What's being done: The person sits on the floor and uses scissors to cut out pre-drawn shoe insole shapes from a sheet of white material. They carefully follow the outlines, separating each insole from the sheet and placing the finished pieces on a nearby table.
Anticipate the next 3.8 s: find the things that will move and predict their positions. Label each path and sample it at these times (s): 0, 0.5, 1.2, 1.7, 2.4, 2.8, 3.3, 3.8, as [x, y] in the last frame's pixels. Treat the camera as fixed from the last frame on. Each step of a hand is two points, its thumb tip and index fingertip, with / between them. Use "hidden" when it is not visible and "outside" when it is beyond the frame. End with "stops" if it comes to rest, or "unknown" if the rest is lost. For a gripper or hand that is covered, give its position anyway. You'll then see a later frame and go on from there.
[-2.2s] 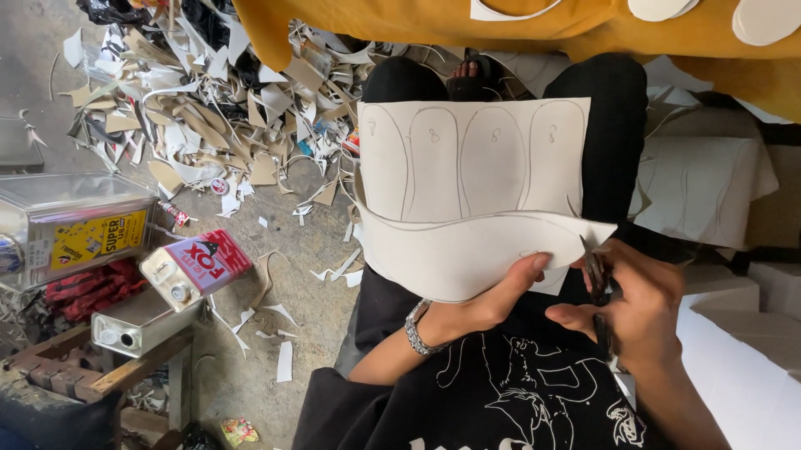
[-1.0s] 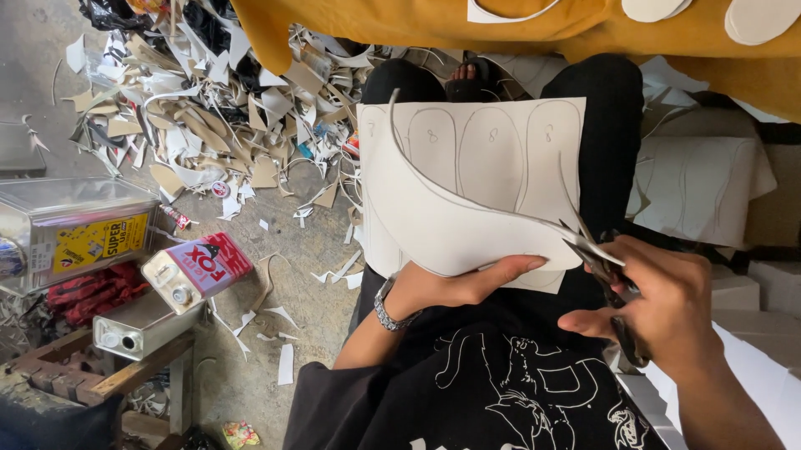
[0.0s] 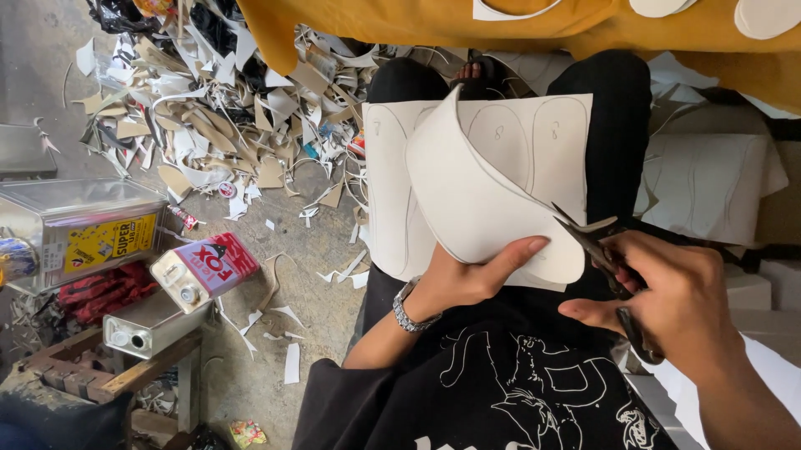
dark metal scissors: [607, 265] [612, 268] [598, 270] [594, 271] [586, 276] [580, 282] [582, 277] [585, 271]
white insole piece: [478, 204] [484, 196] [477, 186] [483, 190] [492, 180] [490, 186] [499, 185] [515, 181]
left hand: [532, 253]/[536, 229] [543, 255]/[545, 220] [517, 232]/[488, 273] [524, 237]/[500, 274] [499, 216]/[481, 247] [503, 219]/[479, 263] [517, 226]/[490, 267] [531, 229]/[514, 265]
right hand: [563, 308]/[634, 288] [562, 302]/[617, 276] [550, 304]/[617, 283] [541, 307]/[595, 273] [538, 315]/[587, 279] [526, 313]/[572, 277] [528, 304]/[568, 263] [535, 301]/[577, 257]

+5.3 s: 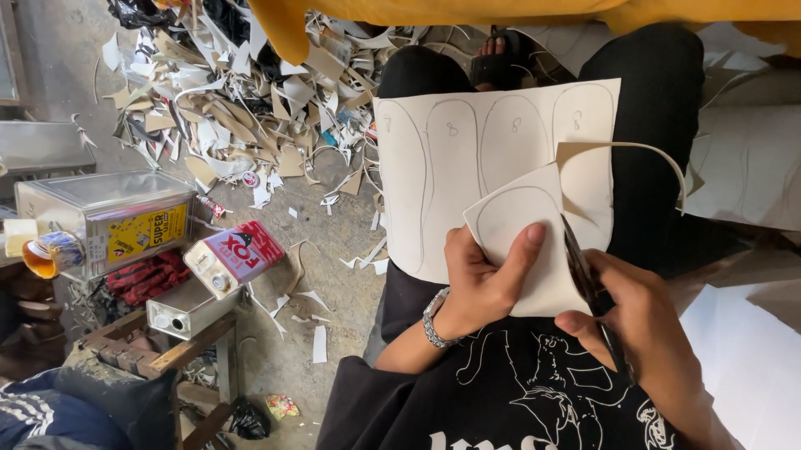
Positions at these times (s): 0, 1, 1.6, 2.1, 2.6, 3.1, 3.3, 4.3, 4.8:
dark metal scissors: [587, 281] [604, 286] [606, 292] [611, 297] [625, 299] [635, 299] [636, 296] [604, 279] [608, 288]
white insole piece: [528, 244] [544, 256] [541, 264] [539, 271] [547, 278] [554, 281] [551, 279] [508, 247] [489, 261]
left hand: [538, 229]/[510, 261] [548, 236]/[519, 273] [555, 259]/[542, 271] [559, 269]/[533, 286] [566, 292]/[569, 285] [575, 301]/[585, 280] [574, 300]/[576, 275] [554, 287]/[555, 242] [565, 267]/[563, 264]
right hand: [559, 318]/[578, 297] [557, 320]/[595, 294] [558, 327]/[593, 287] [560, 335]/[597, 294] [571, 350]/[610, 276] [583, 346]/[626, 283] [581, 337]/[650, 304] [554, 304]/[587, 279] [559, 321]/[596, 290]

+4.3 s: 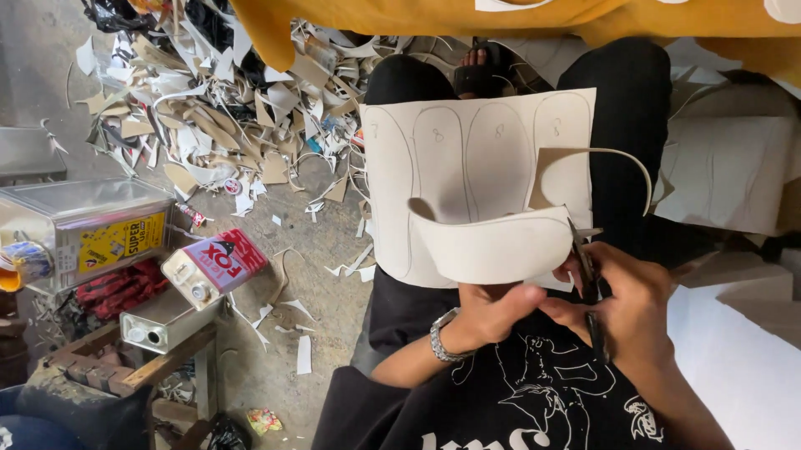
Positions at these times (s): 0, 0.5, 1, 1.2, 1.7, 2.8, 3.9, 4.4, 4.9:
dark metal scissors: [587, 278] [591, 286] [605, 293] [601, 292] [612, 294] [615, 288] [599, 287] [594, 280] [592, 281]
white insole piece: [494, 247] [477, 262] [462, 265] [464, 268] [463, 263] [484, 206] [461, 227] [476, 224] [460, 222]
left hand: [540, 286]/[540, 242] [550, 265]/[548, 263] [537, 270]/[546, 260] [547, 277]/[546, 239] [542, 283]/[555, 252] [538, 276]/[539, 257] [522, 262]/[526, 258] [537, 262]/[537, 265] [511, 242]/[483, 283]
right hand: [540, 302]/[571, 278] [545, 319]/[580, 288] [551, 323]/[591, 284] [552, 338]/[595, 280] [555, 333]/[599, 276] [559, 322]/[623, 288] [545, 332]/[618, 286] [544, 334]/[612, 283] [540, 332]/[606, 281]

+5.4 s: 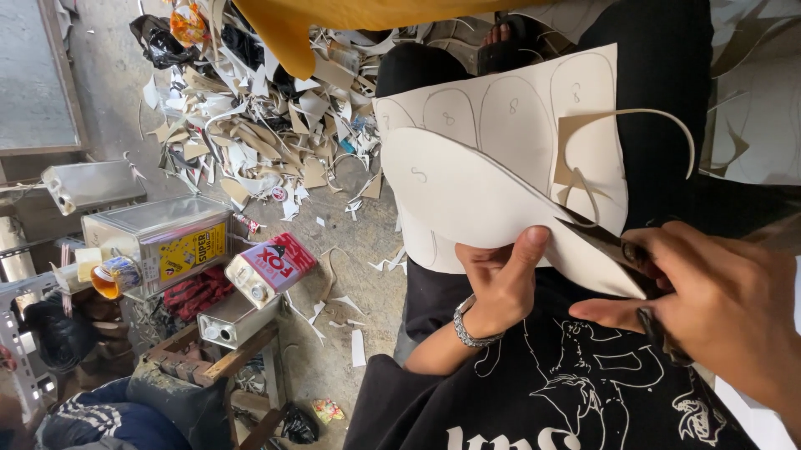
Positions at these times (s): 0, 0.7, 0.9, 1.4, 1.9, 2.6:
dark metal scissors: [636, 262] [631, 255] [635, 254] [641, 251] [641, 253] [638, 243]
white insole piece: [494, 206] [509, 201] [514, 198] [524, 201] [524, 206] [526, 214]
left hand: [543, 226]/[530, 266] [557, 227]/[551, 242] [568, 227]/[564, 240] [584, 238]/[581, 236] [538, 210]/[502, 256] [551, 221]/[547, 225]
right hand: [570, 316]/[642, 259] [569, 315]/[650, 261] [571, 316]/[647, 251] [573, 306]/[646, 242] [571, 303]/[655, 260] [577, 299]/[649, 221]

